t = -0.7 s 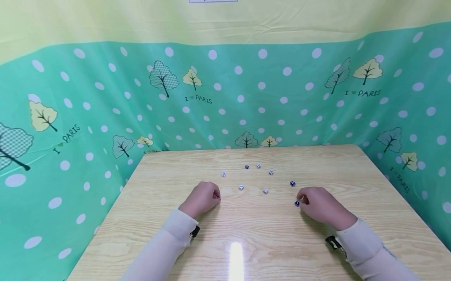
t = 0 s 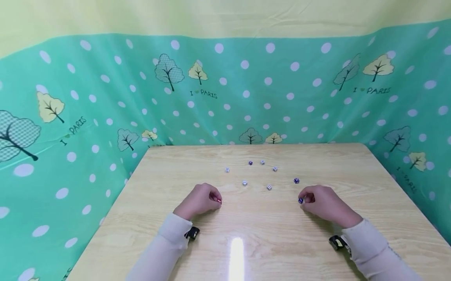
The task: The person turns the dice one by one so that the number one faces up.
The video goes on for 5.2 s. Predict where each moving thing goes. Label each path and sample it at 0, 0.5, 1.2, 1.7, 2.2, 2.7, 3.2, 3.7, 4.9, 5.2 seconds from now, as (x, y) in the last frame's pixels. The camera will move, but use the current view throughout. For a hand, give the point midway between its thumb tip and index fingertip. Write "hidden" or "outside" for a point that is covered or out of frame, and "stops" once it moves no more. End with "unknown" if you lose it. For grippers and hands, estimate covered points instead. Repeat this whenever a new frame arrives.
dark blue die: (301, 201) (301, 200) (290, 207) (285, 210) stops
right hand: (299, 205) (299, 204) (288, 212) (283, 215) (283, 214) (283, 215) (283, 215) (282, 215) stops

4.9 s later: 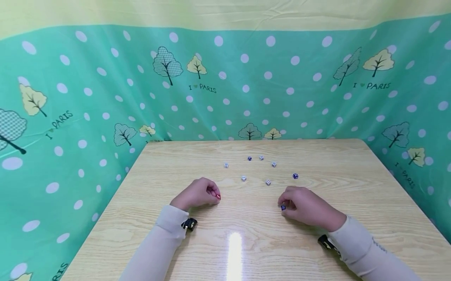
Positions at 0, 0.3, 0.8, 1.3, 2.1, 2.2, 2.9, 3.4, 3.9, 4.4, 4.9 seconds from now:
dark blue die: (283, 208) (283, 208) (282, 207) (283, 206) (284, 208) (284, 207) (282, 207) (284, 205) (286, 205) (286, 205) (292, 200)
right hand: (280, 211) (279, 211) (281, 211) (282, 210) (283, 210) (282, 210) (281, 212) (282, 209) (285, 209) (284, 209) (291, 204)

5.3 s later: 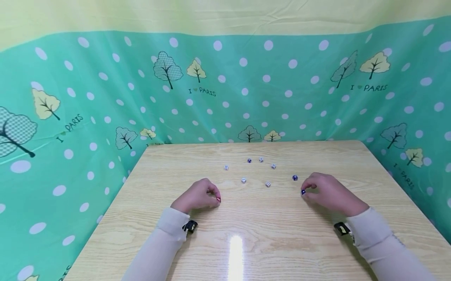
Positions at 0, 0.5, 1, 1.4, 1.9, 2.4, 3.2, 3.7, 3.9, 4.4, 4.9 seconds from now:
dark blue die: (303, 192) (312, 189) (312, 189) (313, 189) hidden hidden hidden (312, 189) stops
dark blue die: (295, 177) (295, 177) (295, 177) (295, 177) (295, 177) (295, 177) (290, 195) (288, 206) stops
right hand: (301, 196) (310, 192) (311, 192) (312, 192) (296, 181) (292, 180) (290, 200) (286, 212) stops

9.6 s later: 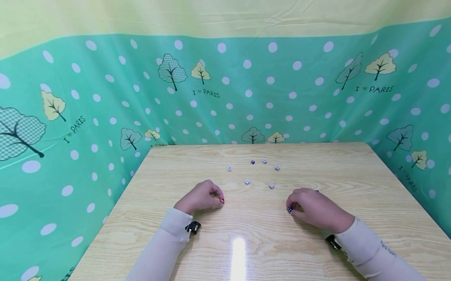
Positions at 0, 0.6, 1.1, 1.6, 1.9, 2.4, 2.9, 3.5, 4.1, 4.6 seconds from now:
dark blue die: (290, 209) (291, 209) (292, 209) (292, 209) (292, 208) (293, 208) (290, 208) (291, 208) (291, 208) (299, 198)
right hand: (289, 214) (291, 213) (291, 212) (290, 214) (290, 213) (290, 213) (289, 213) (290, 213) (291, 213) (299, 203)

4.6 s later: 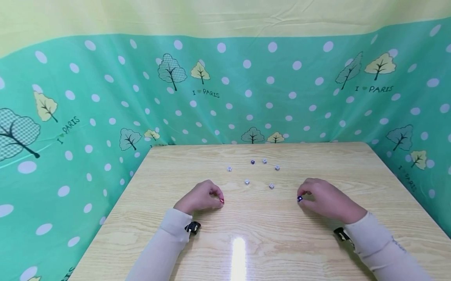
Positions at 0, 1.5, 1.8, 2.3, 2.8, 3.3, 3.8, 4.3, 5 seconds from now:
dark blue die: (300, 198) (321, 191) (321, 191) (321, 191) hidden hidden hidden hidden (322, 192)
white die: (271, 186) (271, 186) (271, 186) (271, 186) (271, 186) (271, 186) (272, 186) (271, 186) (278, 196)
right hand: (299, 203) (321, 195) (320, 195) (320, 196) (307, 188) (278, 187) (270, 189) (270, 189) (277, 200)

